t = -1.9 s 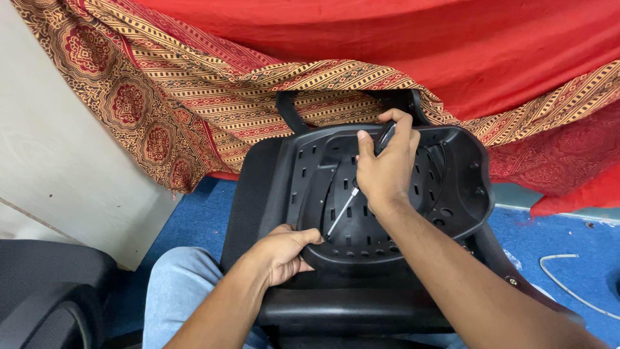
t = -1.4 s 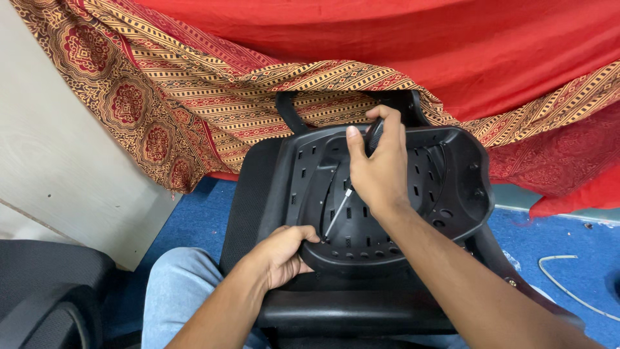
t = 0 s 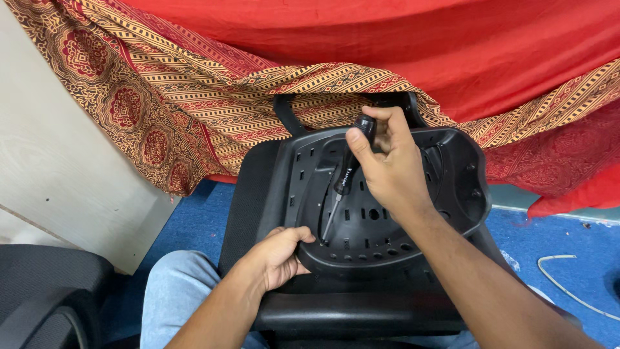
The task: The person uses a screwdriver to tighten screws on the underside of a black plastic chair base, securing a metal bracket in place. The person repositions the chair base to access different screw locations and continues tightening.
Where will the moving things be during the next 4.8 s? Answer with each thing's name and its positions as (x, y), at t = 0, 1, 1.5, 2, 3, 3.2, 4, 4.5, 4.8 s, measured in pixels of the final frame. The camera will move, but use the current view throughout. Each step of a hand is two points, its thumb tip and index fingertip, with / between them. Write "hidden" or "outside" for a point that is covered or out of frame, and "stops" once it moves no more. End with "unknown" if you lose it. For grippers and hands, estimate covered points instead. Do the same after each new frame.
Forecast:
left hand: (311, 235)/(321, 237) (312, 236)/(322, 237) (312, 237)/(319, 236) (312, 237)/(322, 236) (312, 238)/(322, 237) (311, 237)/(321, 238) (322, 203)/(316, 191) (336, 205)/(341, 207) (336, 205)/(346, 213)
right hand: (352, 135)/(362, 115) (349, 136)/(346, 114) (343, 140)/(357, 122) (341, 132)/(352, 116) (329, 140)/(353, 120) (345, 137)/(354, 117) (344, 137)/(344, 113) (343, 135)/(345, 112) (341, 140)/(344, 116)

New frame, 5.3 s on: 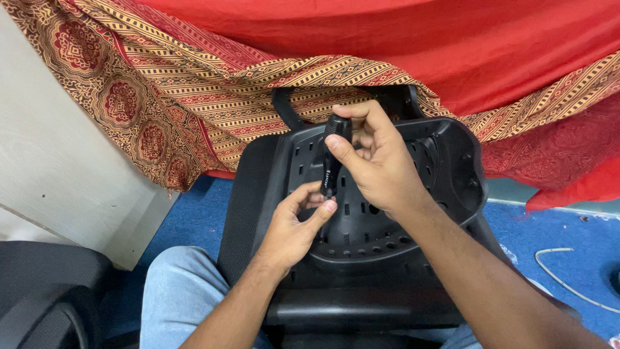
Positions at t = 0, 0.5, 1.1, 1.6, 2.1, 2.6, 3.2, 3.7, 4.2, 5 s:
left hand: (334, 204)/(330, 189) (333, 201)/(339, 205) (335, 202)/(328, 181) (326, 191)/(331, 177) (331, 191)/(330, 182) (320, 183)/(334, 180) (326, 186)/(333, 179) (313, 182)/(330, 182) (326, 188)/(333, 185) (326, 188)/(329, 181)
right hand: (331, 142)/(334, 116) (335, 140)/(332, 118) (315, 148)/(333, 115) (325, 148)/(326, 111) (308, 152)/(319, 112) (317, 151)/(321, 106) (314, 154)/(324, 111) (316, 151)/(317, 114) (313, 153)/(324, 116) (312, 153)/(320, 119)

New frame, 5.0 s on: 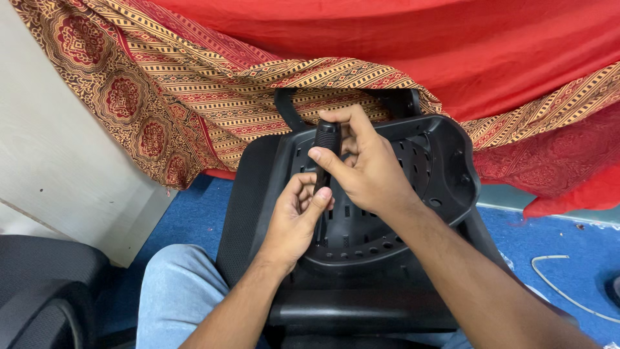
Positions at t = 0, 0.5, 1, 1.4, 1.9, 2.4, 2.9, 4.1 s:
left hand: (326, 189)/(330, 183) (325, 188)/(334, 183) (322, 187)/(329, 181) (327, 189)/(333, 184) (322, 185)/(334, 181) (327, 189)/(334, 184) (324, 188)/(334, 187) (315, 181)/(338, 191)
right hand: (314, 154)/(323, 120) (325, 147)/(324, 119) (313, 154)/(320, 122) (317, 155)/(324, 121) (316, 156)/(321, 120) (316, 157)/(325, 123) (315, 157)/(321, 121) (308, 157)/(321, 119)

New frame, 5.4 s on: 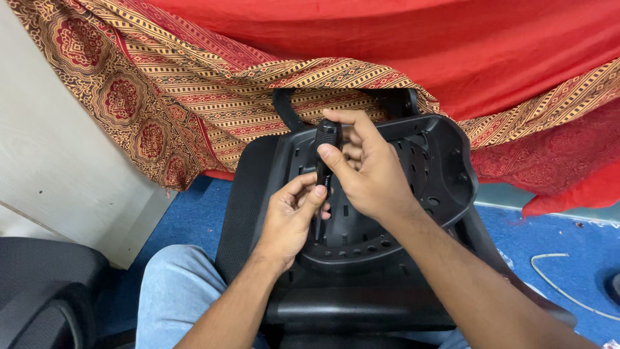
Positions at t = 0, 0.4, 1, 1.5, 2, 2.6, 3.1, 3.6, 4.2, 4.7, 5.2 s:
right hand: (324, 150)/(326, 116) (324, 151)/(326, 115) (328, 148)/(334, 115) (325, 146)/(332, 112) (324, 144)/(325, 104) (324, 144)/(322, 112) (325, 140)/(324, 116) (318, 146)/(323, 121) (313, 150)/(312, 119) (324, 144)/(317, 115) (310, 156)/(316, 121)

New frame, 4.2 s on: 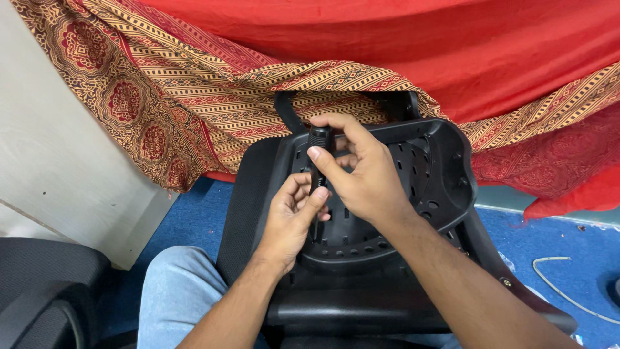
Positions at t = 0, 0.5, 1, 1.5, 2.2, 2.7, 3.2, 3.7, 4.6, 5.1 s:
right hand: (313, 151)/(312, 121) (324, 146)/(317, 117) (311, 158)/(316, 123) (312, 153)/(309, 116) (312, 157)/(308, 111) (313, 157)/(324, 118) (312, 155)/(326, 119) (324, 152)/(329, 123) (323, 157)/(328, 126) (317, 158)/(324, 122)

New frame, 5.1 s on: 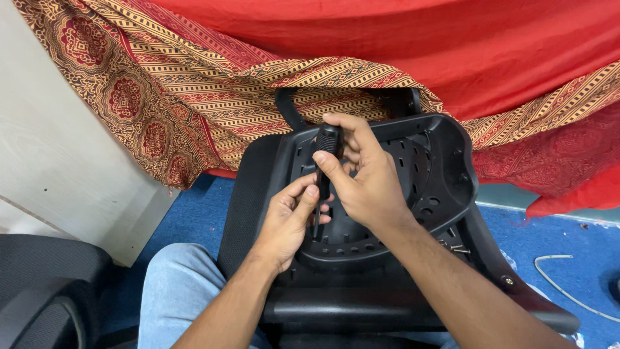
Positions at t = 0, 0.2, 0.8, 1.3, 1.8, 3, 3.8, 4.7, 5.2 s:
left hand: (318, 187)/(326, 178) (317, 187)/(326, 178) (318, 187)/(328, 178) (309, 181)/(329, 182) (314, 186)/(326, 178) (315, 185)/(326, 178) (313, 185)/(328, 180) (305, 181)/(325, 183) (311, 184)/(324, 184)
right hand: (318, 156)/(326, 120) (317, 156)/(324, 119) (319, 157)/(328, 120) (318, 158)/(316, 115) (318, 155)/(315, 117) (320, 157)/(321, 118) (321, 152)/(317, 115) (313, 157)/(313, 125) (317, 153)/(314, 123)

